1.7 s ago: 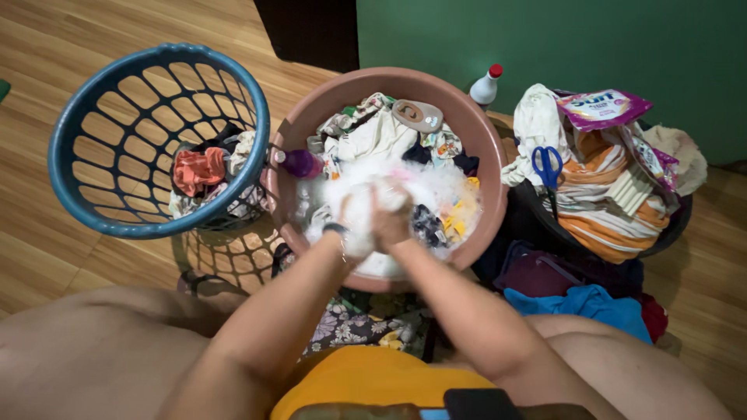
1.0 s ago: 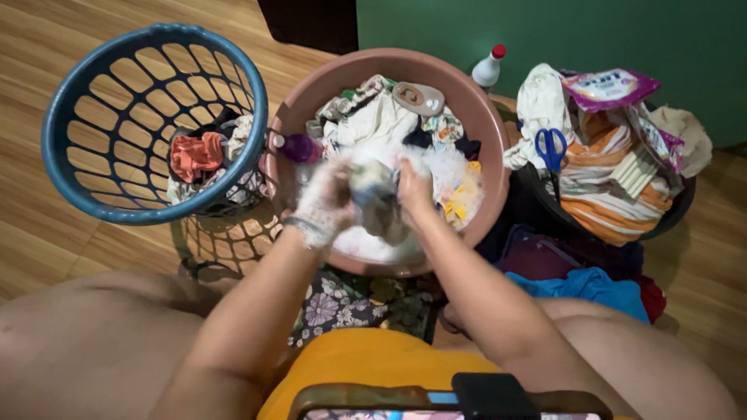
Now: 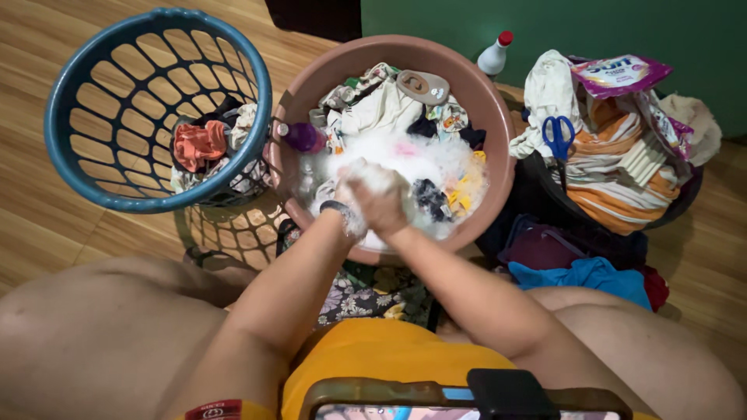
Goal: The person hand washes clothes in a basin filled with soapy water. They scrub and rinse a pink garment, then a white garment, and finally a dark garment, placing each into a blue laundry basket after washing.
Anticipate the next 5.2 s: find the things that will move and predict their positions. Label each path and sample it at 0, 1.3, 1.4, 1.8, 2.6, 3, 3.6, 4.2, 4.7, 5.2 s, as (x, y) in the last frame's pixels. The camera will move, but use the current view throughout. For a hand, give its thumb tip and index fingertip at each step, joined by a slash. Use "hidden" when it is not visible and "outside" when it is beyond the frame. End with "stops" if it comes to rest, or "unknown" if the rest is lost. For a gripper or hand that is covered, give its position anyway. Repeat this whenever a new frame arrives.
small cream garment with blue-gray trim: (371, 187) (374, 188) (385, 184) (386, 178) (381, 181) (379, 176) (395, 199) (391, 180) (385, 179) (393, 188)
left hand: (377, 157)/(389, 161) (374, 150)/(393, 156) (381, 155)/(398, 163) (384, 151)/(401, 163) (388, 168)/(390, 167) (349, 100)/(372, 121) (390, 164)/(405, 176) (403, 153)/(408, 157) (345, 132)/(355, 142) (389, 222)/(394, 209)
right hand: (362, 175)/(361, 173) (363, 166)/(360, 156) (376, 166)/(381, 152) (384, 160)/(389, 157) (401, 148)/(403, 148) (411, 171)/(405, 160) (395, 157)/(395, 156) (411, 163)/(403, 140) (426, 152)/(414, 135) (397, 135)/(397, 149)

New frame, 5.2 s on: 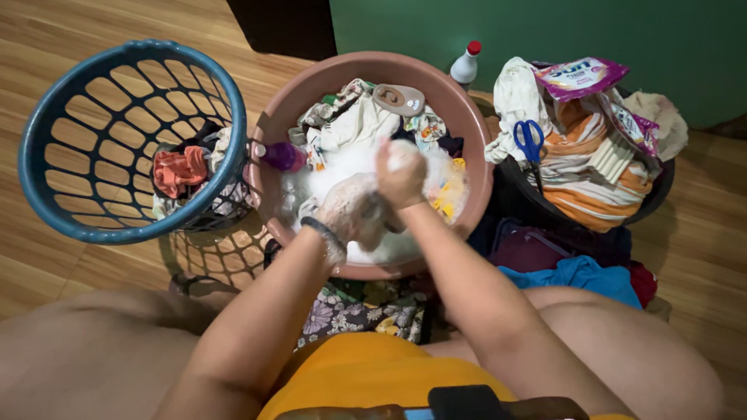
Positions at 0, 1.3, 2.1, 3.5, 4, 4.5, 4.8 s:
small cream garment with blue-gray trim: (382, 196) (358, 195) (379, 200) (354, 186) (362, 192) (375, 190) (362, 196)
left hand: (379, 230)/(384, 216) (331, 197)/(325, 187) (366, 228)/(369, 212) (357, 166)/(370, 165) (393, 184)/(375, 165) (367, 208)/(372, 194) (367, 190)/(369, 182)
right hand: (381, 143)/(382, 158) (331, 183)/(328, 182) (387, 157)/(383, 159) (341, 178)/(343, 172) (355, 188)/(356, 183) (382, 185)/(372, 164) (380, 195)/(375, 180)

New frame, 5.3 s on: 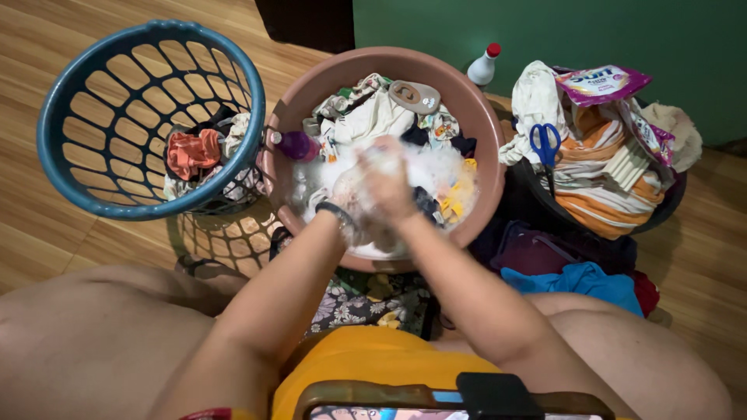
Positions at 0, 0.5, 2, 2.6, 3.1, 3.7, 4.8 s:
small cream garment with blue-gray trim: (371, 187) (377, 187) (392, 188) (390, 178) (368, 197) (381, 194) (370, 198)
left hand: (386, 162)/(392, 168) (378, 165)/(389, 172) (404, 202)/(385, 196) (388, 185)/(374, 158) (386, 186)/(375, 176) (373, 142)/(376, 157) (366, 171)/(377, 172)
right hand: (362, 162)/(370, 147) (373, 171)/(376, 162) (390, 152)/(396, 147) (413, 142)/(400, 133) (350, 183)/(346, 177) (382, 163)/(377, 157) (354, 183)/(354, 181)

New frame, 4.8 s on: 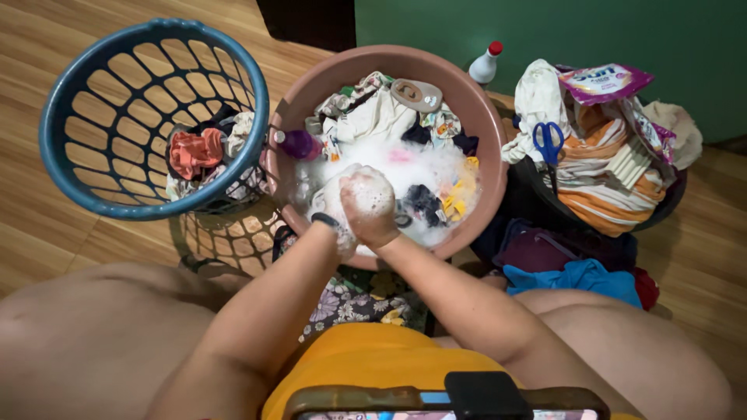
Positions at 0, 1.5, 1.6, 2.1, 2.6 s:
small cream garment with blue-gray trim: (369, 196) (359, 190) (347, 192) (361, 201) (363, 203)
right hand: (353, 182)/(353, 180) (349, 181)/(353, 162) (342, 189)/(340, 177) (355, 183)/(356, 179) (391, 188)/(389, 185)

